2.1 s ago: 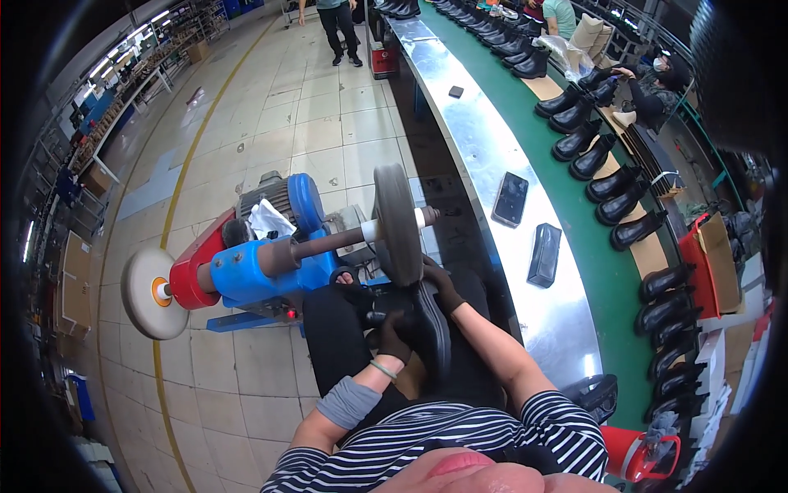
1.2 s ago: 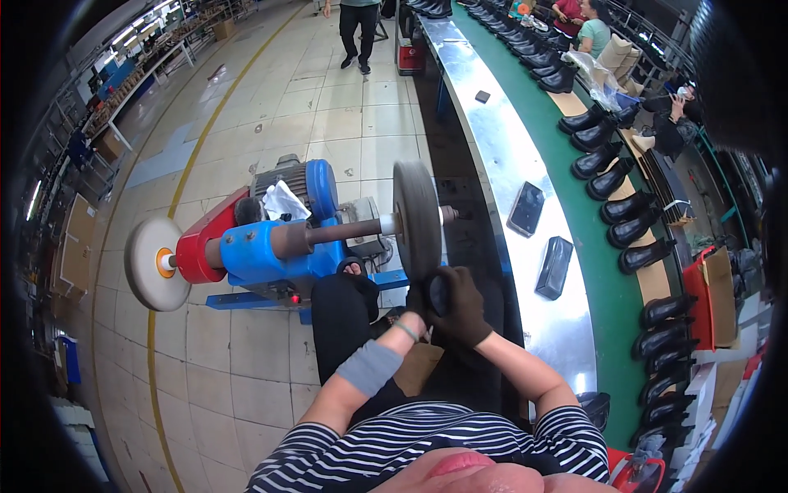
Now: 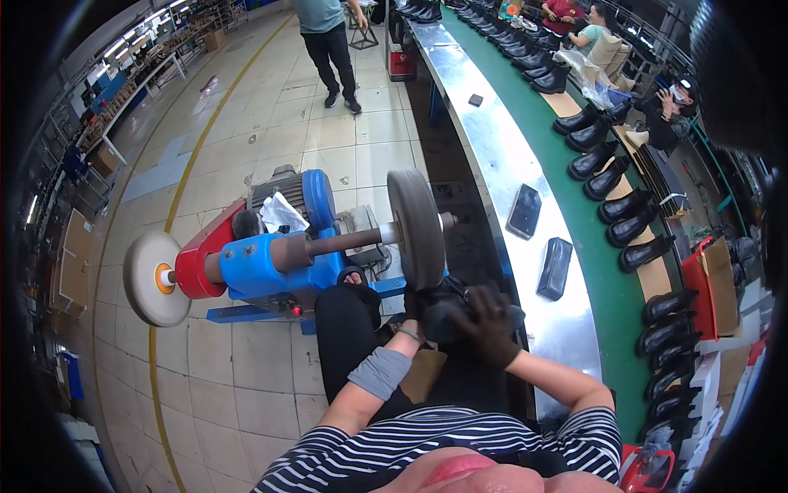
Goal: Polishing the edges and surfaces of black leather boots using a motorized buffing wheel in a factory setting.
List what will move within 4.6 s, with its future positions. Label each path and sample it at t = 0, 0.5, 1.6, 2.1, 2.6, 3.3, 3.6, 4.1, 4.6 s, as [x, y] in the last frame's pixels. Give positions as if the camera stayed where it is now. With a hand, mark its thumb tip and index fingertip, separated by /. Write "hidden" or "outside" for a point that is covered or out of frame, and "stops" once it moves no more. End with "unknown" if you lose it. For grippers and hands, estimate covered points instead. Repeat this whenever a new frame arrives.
black leather boot: [456, 314] [446, 296] [657, 282] stops
black leather boot: [645, 253] [645, 253] [634, 255] [652, 248] [560, 291] [423, 317] [435, 325] [426, 313] [438, 310]
left hand: [410, 277]/[437, 277] [381, 279]/[408, 268] [356, 284]/[352, 284] [375, 280]/[372, 281] [397, 299]/[399, 284] [411, 267]/[425, 267] [415, 281]/[430, 281] [398, 272]/[404, 272] [411, 278]/[425, 281]
right hand: [461, 332]/[456, 306] [478, 325]/[484, 281] [626, 260]/[619, 255] [626, 261]/[634, 255] [582, 251]/[577, 247] [420, 272]/[415, 266] [460, 262]/[432, 277] [439, 259]/[424, 254] [476, 247]/[446, 245]

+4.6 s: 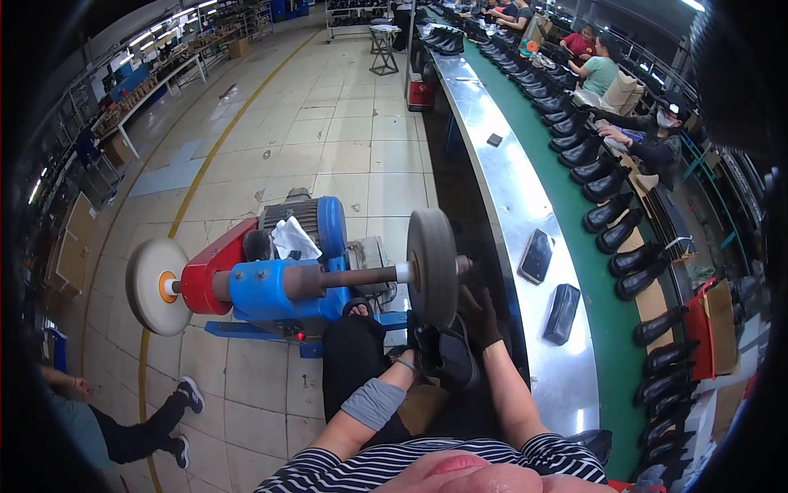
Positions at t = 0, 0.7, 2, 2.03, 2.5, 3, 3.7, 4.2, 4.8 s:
black leather boot: [446, 352] [443, 361] [418, 346] [417, 345] [486, 350] [432, 382] [417, 354] [419, 352] [430, 364]
left hand: [419, 317]/[433, 321] [408, 317]/[424, 321] [392, 309]/[415, 308] [391, 308]/[413, 307] [443, 348]/[441, 334] [425, 371]/[438, 365] [419, 331]/[433, 338] [401, 324]/[407, 321] [415, 350]/[421, 345]
right hand: [486, 291]/[457, 288] [454, 381]/[446, 334] [438, 375]/[425, 326] [438, 376]/[427, 327] [511, 380]/[509, 334] [456, 369]/[449, 354] [434, 325]/[421, 314] [442, 291]/[426, 295] [444, 313]/[431, 304]

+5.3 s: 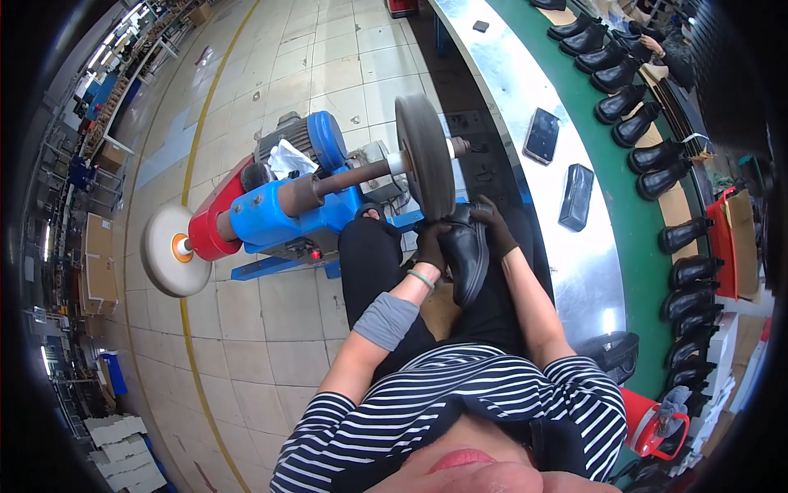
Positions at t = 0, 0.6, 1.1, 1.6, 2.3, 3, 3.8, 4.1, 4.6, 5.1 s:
black leather boot: [463, 256] [447, 238] [457, 239] [436, 236] [451, 238] [670, 187] [692, 218] stops
black polishing wax block: [575, 197] [575, 197] [575, 197] [575, 197] [575, 197] [575, 197] [602, 182] [605, 175] [457, 217] [445, 223]
left hand: [443, 226]/[446, 221] [434, 207]/[454, 204] [470, 226]/[469, 224] [429, 225]/[426, 216] [418, 214]/[428, 207] [509, 240]/[516, 222] [473, 227]/[478, 228] [480, 228]/[483, 226] [457, 221]/[450, 210] [455, 221]/[441, 210]
right hand: [477, 212]/[476, 195] [440, 251]/[450, 209] [477, 271]/[479, 239] [462, 248]/[451, 226] [479, 265]/[502, 228] [650, 221]/[647, 191] [585, 193]/[607, 186] [585, 184]/[601, 179] [443, 240]/[455, 217] [431, 237]/[451, 217]

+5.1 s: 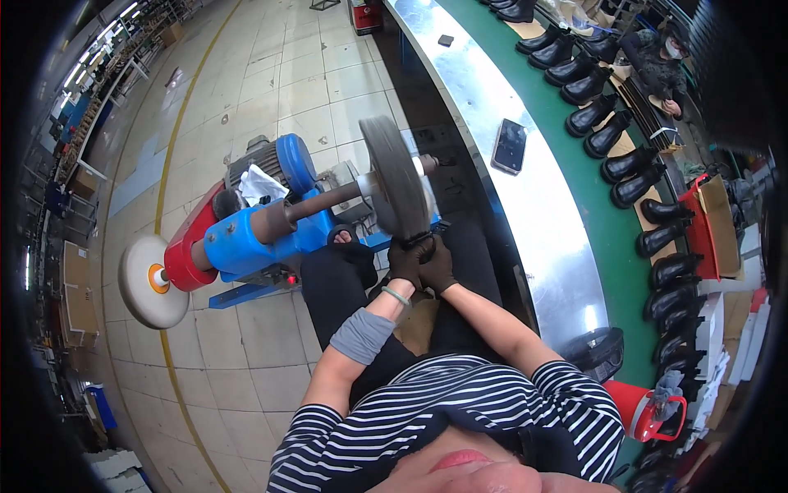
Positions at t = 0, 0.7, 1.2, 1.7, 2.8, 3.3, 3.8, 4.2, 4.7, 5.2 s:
black leather boot: [637, 186] [637, 186] [649, 181] [662, 188] [420, 255] [420, 252] [401, 270] [399, 288] [429, 273] [448, 253]
black polishing wax block: [419, 244] [536, 220] [546, 222] stops
left hand: [429, 241]/[414, 230] [455, 261]/[452, 244] [435, 273]/[438, 260] [438, 259]/[438, 248] [395, 230]/[414, 227] [399, 224]/[418, 219] [394, 230]/[410, 223] [389, 217]/[403, 210] [412, 227]/[423, 238] [383, 214]/[412, 205]
right hand: [407, 258]/[425, 237] [525, 221]/[545, 219] [631, 189]/[630, 192] [634, 212]/[638, 208] [429, 198]/[403, 209] [454, 186]/[421, 190] [465, 202]/[435, 197] [440, 186]/[422, 191] [458, 298]/[453, 259] [467, 272]/[465, 254]

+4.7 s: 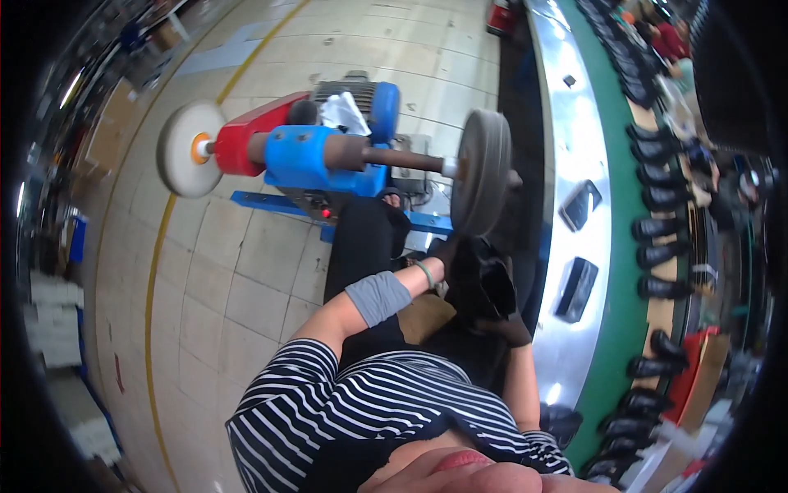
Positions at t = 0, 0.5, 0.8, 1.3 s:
black leather boot: [481, 283] [487, 274] [459, 286] [446, 275]
left hand: [462, 231]/[465, 245] [445, 205]/[473, 212] [454, 221]/[478, 234] [472, 227]/[494, 240]
right hand: [472, 316]/[486, 280] [494, 297]/[500, 281] [476, 330]/[485, 269] [464, 309]/[460, 258]

